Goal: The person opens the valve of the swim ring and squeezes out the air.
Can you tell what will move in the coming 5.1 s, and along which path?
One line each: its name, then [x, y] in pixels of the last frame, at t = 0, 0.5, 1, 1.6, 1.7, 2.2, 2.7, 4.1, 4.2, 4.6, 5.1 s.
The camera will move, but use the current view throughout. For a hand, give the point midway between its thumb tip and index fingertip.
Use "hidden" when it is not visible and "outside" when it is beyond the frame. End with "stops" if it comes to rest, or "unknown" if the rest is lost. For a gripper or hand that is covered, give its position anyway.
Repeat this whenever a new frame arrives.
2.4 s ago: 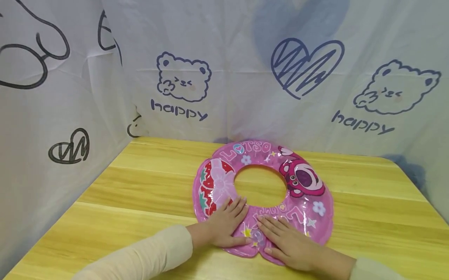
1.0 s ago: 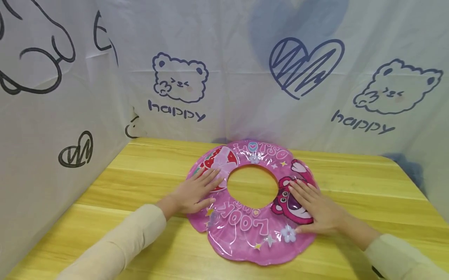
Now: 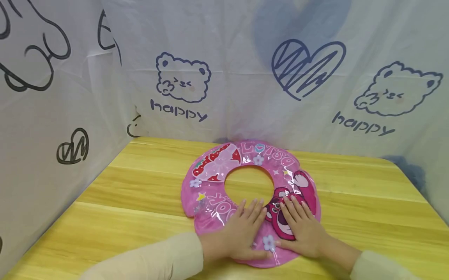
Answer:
left hand: [265, 226] [261, 230] [255, 230] [250, 229] [247, 229] [241, 228] unknown
right hand: [272, 218] [265, 225] [266, 226] [265, 226] [265, 226] [265, 225] [264, 226] [271, 214] [272, 208] [285, 184] [283, 187]

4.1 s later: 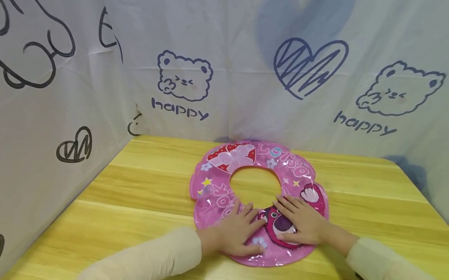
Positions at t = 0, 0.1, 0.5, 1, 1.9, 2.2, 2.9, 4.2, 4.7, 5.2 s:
left hand: [262, 230] [264, 230] [266, 232] [268, 235] [241, 209] [238, 210] [240, 212] [250, 186] [228, 186] [230, 196]
right hand: [272, 213] [273, 208] [286, 183] [284, 187] [283, 189] [281, 189] [279, 190] [284, 212] [270, 220] [267, 223]

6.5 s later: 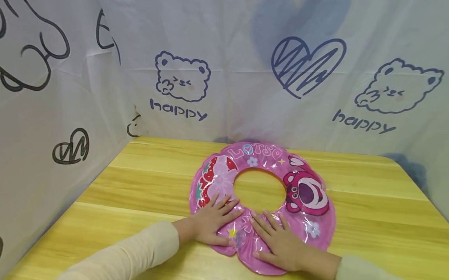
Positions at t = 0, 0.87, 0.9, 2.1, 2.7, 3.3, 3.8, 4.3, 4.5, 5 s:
left hand: [237, 221] [242, 223] [243, 224] [231, 185] [230, 195] [231, 210] [235, 216] [242, 223] [248, 225] [256, 227]
right hand: [248, 230] [255, 230] [257, 229] [272, 231] [270, 232] [270, 231] [270, 231] [270, 232] [270, 232] [266, 237]

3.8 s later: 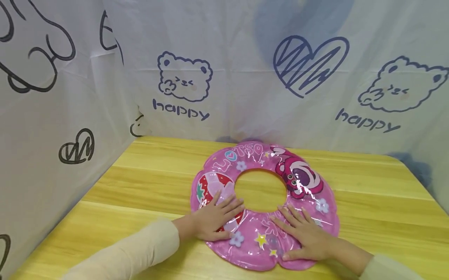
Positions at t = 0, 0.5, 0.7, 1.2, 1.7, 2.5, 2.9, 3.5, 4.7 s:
left hand: [237, 215] [244, 223] [250, 224] [258, 227] unknown
right hand: [272, 231] [272, 231] [272, 231] [268, 236] [267, 236] [287, 188] [291, 171] [288, 179] [286, 179]

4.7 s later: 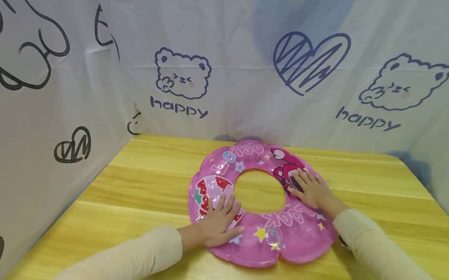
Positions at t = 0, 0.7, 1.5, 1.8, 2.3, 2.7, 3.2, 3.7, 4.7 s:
pink inflatable swim ring: [262, 203] [264, 205] [264, 205] [265, 205] [264, 206] [266, 206] [273, 200] [272, 199] [276, 200]
left hand: [238, 209] [244, 215] [254, 228] [261, 228] [262, 231] [254, 218] [234, 202] [239, 207] [237, 186]
right hand: [285, 178] [286, 188] [282, 214] [276, 222] [268, 229] [274, 227] [299, 211] [291, 194] [256, 230]

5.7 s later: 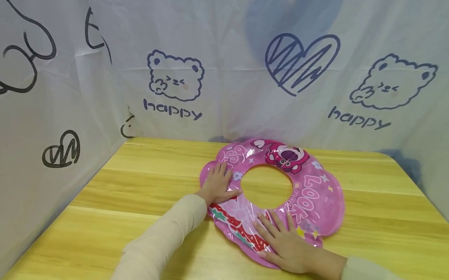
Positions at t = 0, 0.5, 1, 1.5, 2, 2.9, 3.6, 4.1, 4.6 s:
left hand: [235, 178] [238, 178] [238, 186] [244, 181] [244, 181] [246, 193] [259, 228] [243, 196] [243, 191]
right hand: [252, 230] [252, 230] [268, 224] [278, 216] unknown

